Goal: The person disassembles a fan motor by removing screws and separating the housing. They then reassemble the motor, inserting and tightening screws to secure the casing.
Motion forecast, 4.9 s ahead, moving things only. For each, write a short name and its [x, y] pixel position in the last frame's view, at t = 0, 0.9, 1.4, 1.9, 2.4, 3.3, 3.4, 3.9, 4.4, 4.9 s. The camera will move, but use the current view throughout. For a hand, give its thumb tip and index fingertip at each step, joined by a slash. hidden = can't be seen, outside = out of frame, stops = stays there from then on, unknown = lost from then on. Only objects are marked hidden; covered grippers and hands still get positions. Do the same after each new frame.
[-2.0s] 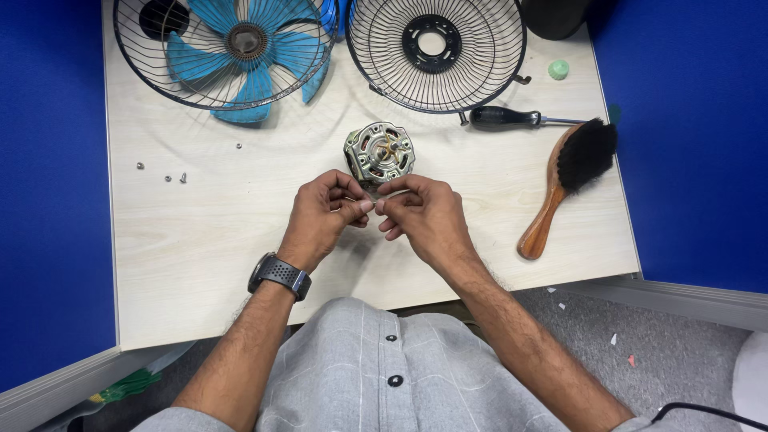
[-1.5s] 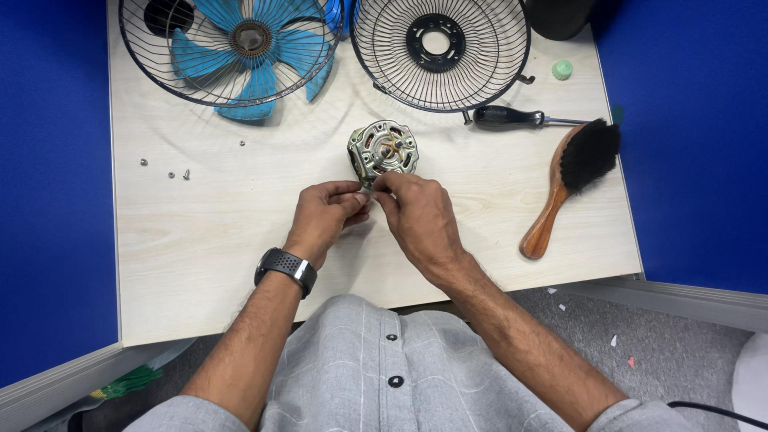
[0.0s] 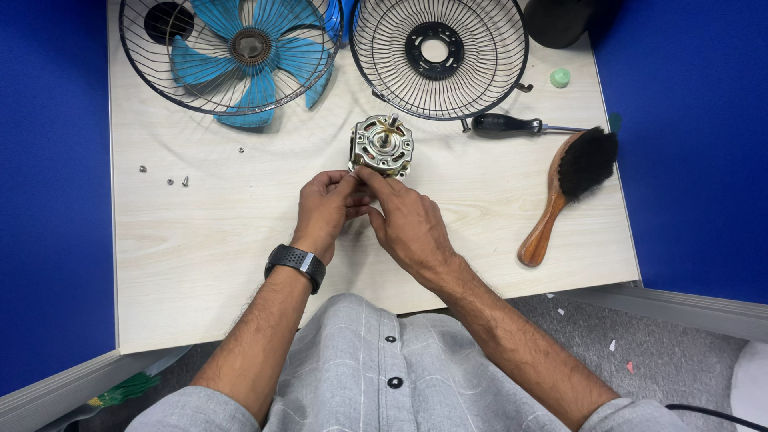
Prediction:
metal fan motor: [382, 146] [373, 165] [353, 170] [334, 180] [334, 183] [323, 185] [322, 184] [317, 177] [328, 181] [328, 181]
black-handled screwdriver: [520, 125] [520, 125] [520, 125] [520, 125] [520, 125] [495, 162] [497, 159] [492, 154] [370, 218] [358, 252]
wooden brush with black bristles: [566, 186] [566, 186] [566, 186] [537, 204] [529, 200] [520, 189] stops
small metal screw: hidden hidden hidden hidden hidden [559, 124] [560, 127] [505, 129] [433, 130] [333, 133]
left hand: [350, 174]/[355, 177] [342, 186]/[339, 175] [321, 186]/[322, 183] [301, 192]/[306, 189] [297, 195]/[303, 193] [292, 196]/[297, 192] [291, 195]/[297, 192] [288, 191]/[294, 187] [290, 181]/[289, 176] [295, 155]/[299, 147]
right hand: [368, 212]/[363, 170] [398, 210]/[394, 203] [462, 189]/[466, 182] [506, 219]/[536, 213] [492, 211]/[510, 215] [458, 171]/[472, 141] [467, 168]/[478, 140] [483, 153]/[496, 121] [484, 154]/[472, 132] [440, 148]/[427, 123]

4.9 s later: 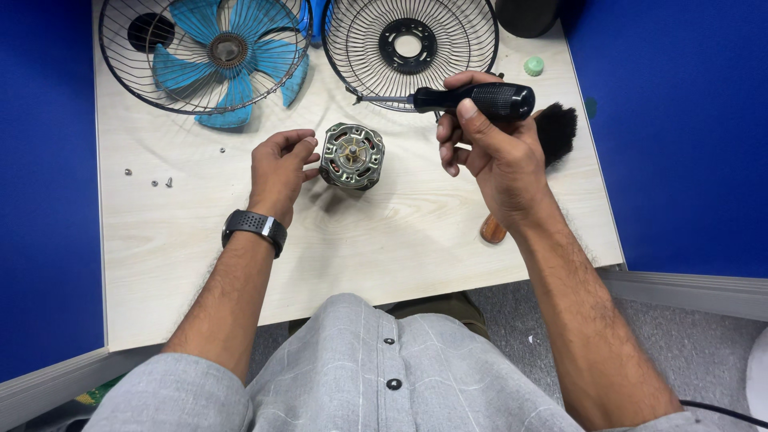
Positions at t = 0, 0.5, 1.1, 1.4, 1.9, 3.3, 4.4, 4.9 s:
black-handled screwdriver: [451, 100] [420, 99] [422, 97] [421, 95] [417, 97] [427, 100] [424, 104] [409, 111]
small metal screw: [356, 101] [336, 111] [340, 113] [338, 112] [334, 113] [334, 106] [332, 122] [343, 123]
left hand: [311, 141]/[313, 134] [324, 125]/[332, 119] [331, 134]/[337, 119] [332, 137]/[337, 119] [333, 137]/[338, 121] [336, 116]/[334, 107] [324, 119]/[329, 109] [337, 119]/[336, 132]
right hand: [464, 107]/[448, 88] [432, 103]/[420, 89] [438, 111]/[424, 96] [436, 110]/[422, 94] [435, 108]/[421, 92] [440, 107]/[428, 90] [433, 112]/[422, 94] [412, 123]/[407, 102]

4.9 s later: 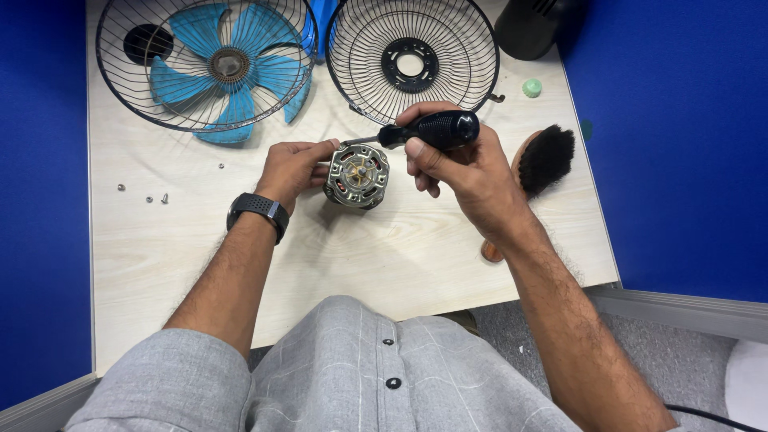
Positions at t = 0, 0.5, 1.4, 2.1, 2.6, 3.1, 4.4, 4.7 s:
black-handled screwdriver: [410, 134] [401, 131] [411, 120] [473, 158] [503, 162] [506, 183] stops
left hand: [335, 143]/[333, 155] [333, 145]/[337, 154] [278, 159]/[277, 156] [232, 177]/[225, 177] [235, 177]/[231, 175] [282, 182]/[277, 183] [326, 158]/[330, 155] [325, 158]/[329, 155]
right hand: [409, 146]/[404, 128] [395, 144]/[390, 126] [415, 126]/[406, 114] [509, 156]/[489, 148] [535, 165]/[523, 169] [535, 190]/[545, 199] [391, 153]/[402, 153] [365, 139]/[370, 141]

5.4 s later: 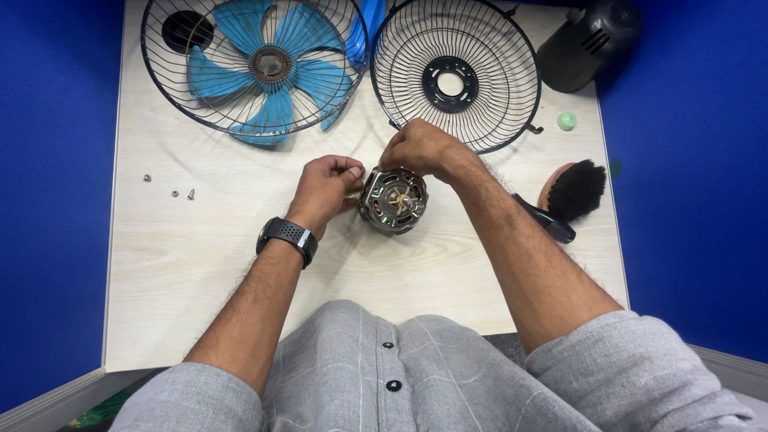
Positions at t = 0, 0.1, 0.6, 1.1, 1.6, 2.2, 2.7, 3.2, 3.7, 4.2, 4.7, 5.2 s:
metal fan motor: [394, 200] [395, 205] [396, 216] [398, 215] [398, 217] [399, 214] [399, 216] [399, 217] [402, 217] [403, 228] [404, 242] [406, 239]
left hand: [358, 168]/[363, 169] [362, 175]/[367, 176] [374, 181]/[373, 174] [379, 178]/[384, 169] [383, 170]/[388, 165] [382, 175]/[384, 169] [379, 180]/[383, 173] [377, 184]/[377, 181] [375, 185]/[380, 187] [368, 216]/[375, 194] [370, 221]/[377, 196] [398, 209]/[381, 212]
right hand: [384, 164]/[386, 164] [387, 169]/[389, 167] [390, 182]/[392, 181] [389, 178]/[393, 177] [387, 182]/[391, 175] [387, 181]/[392, 169] [388, 183]/[390, 175] [388, 184]/[391, 178] [390, 185]/[396, 178] [397, 196]/[402, 190] [411, 210]/[413, 203] [419, 211]/[422, 204]

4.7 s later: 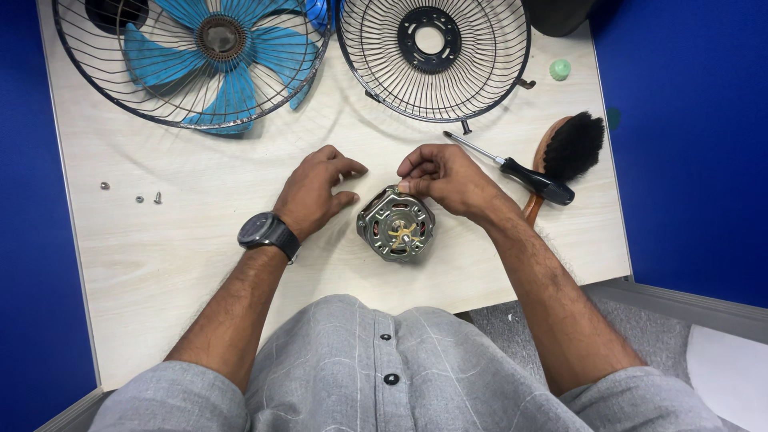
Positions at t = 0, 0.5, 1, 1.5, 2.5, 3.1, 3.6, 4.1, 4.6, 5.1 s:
tiny metal nut: hidden [406, 173] [406, 173] hidden hidden [435, 191] hidden hidden hidden hidden
left hand: [357, 202]/[362, 173] [387, 190]/[368, 190] [392, 224]/[364, 198] [402, 213]/[384, 211] [387, 190]/[384, 196] [393, 199]/[375, 195] [388, 207]/[377, 202] [389, 205]/[378, 203] [390, 202]/[370, 204] [385, 202]/[370, 198]
right hand: [400, 188]/[402, 179] [409, 188]/[412, 179] [401, 195]/[399, 194] [407, 196]/[406, 197] [401, 193]/[399, 193] [434, 194]/[439, 184] [433, 193]/[436, 188] [395, 199]/[389, 193] [391, 194]/[391, 195] [391, 193]/[390, 197]

